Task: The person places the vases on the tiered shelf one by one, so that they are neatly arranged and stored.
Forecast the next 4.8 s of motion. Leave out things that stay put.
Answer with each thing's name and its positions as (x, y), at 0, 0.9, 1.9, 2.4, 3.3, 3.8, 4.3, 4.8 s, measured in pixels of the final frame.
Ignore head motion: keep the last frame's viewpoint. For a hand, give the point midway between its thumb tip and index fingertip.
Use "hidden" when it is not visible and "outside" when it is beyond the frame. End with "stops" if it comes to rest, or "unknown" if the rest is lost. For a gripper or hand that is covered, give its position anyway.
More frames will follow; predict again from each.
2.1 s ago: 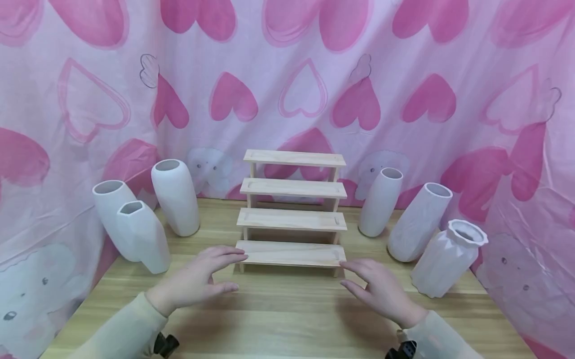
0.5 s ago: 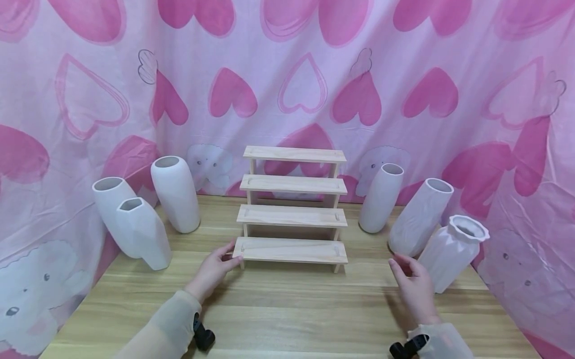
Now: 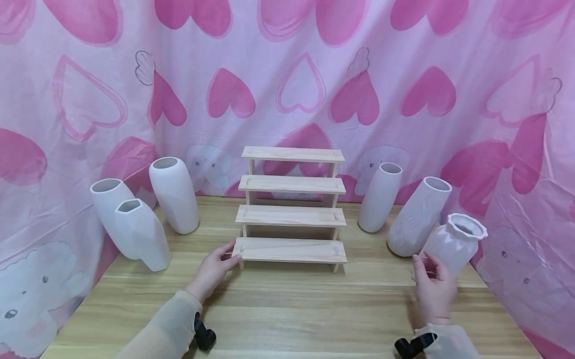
white ribbed vase with ruffled rim: (449, 252) (448, 253) (448, 253) (446, 254) (388, 234) (311, 225) (268, 217) (256, 218)
right hand: (424, 256) (464, 245) (455, 246) (452, 248) (391, 230) (313, 220) (267, 211) (255, 211)

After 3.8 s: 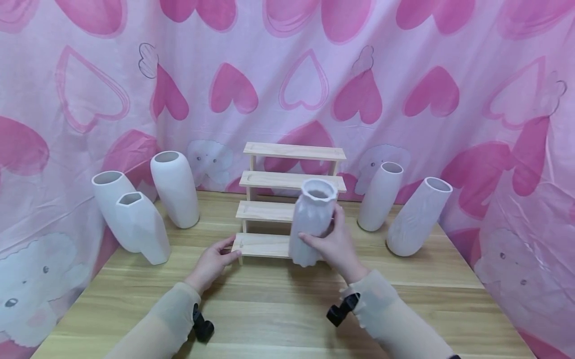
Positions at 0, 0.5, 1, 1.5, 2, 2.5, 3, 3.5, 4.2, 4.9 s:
white ribbed vase with ruffled rim: (312, 222) (269, 214) (257, 214) stops
right hand: (313, 217) (268, 208) (256, 207) (255, 207) (256, 209) (257, 209) (292, 205) (357, 208) (423, 225) (419, 220)

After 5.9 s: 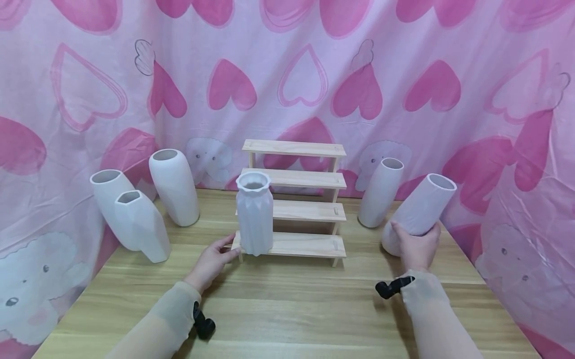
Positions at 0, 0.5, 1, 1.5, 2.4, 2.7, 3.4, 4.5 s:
white tapered textured vase: (418, 214) (398, 207) (366, 208) (334, 212) (314, 209) stops
right hand: (416, 218) (394, 215) (362, 217) (332, 220) (312, 215) stops

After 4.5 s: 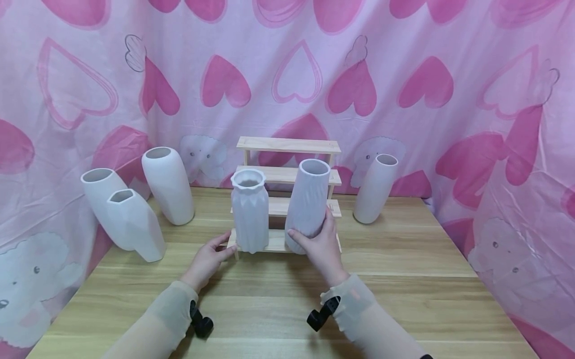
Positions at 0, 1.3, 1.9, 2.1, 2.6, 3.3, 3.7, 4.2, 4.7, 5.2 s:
slim smooth white vase: (376, 188) (376, 188) (375, 188) (375, 188) (376, 191) (372, 176) (349, 171) (329, 168) stops
right hand: (307, 217) (389, 181) (385, 177) (382, 177) (384, 179) (376, 162) (351, 157) (331, 154) (327, 153) (332, 154)

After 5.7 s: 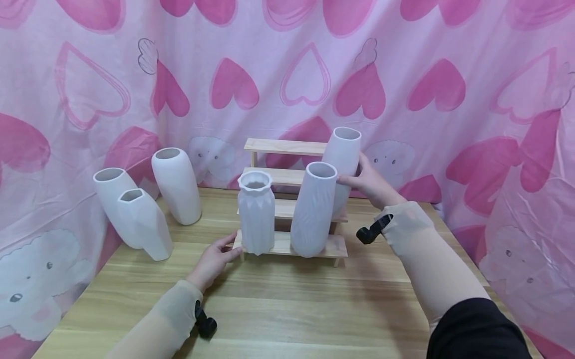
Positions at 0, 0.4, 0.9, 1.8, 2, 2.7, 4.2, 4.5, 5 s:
white faceted vase: (146, 224) (146, 224) (146, 224) (146, 224) (146, 224) (146, 224) (175, 215) (200, 180) (236, 165)
left hand: (240, 241) (239, 241) (239, 241) (239, 242) (239, 242) (202, 231) (173, 210) (200, 178) (236, 163)
right hand: (339, 163) (340, 163) (356, 169) (345, 244) (342, 248) stops

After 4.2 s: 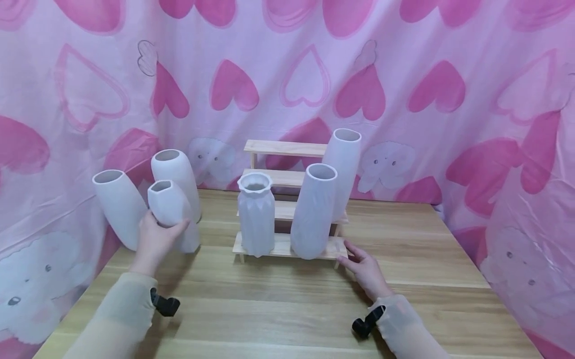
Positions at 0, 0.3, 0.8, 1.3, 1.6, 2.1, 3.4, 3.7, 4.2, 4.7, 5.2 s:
white faceted vase: (174, 216) (200, 182) (236, 167) (254, 168) (257, 169) (261, 170) stops
left hand: (173, 211) (199, 180) (236, 164) (253, 165) (256, 168) (259, 169) (259, 173) (257, 173) (206, 156) (162, 157) (164, 158)

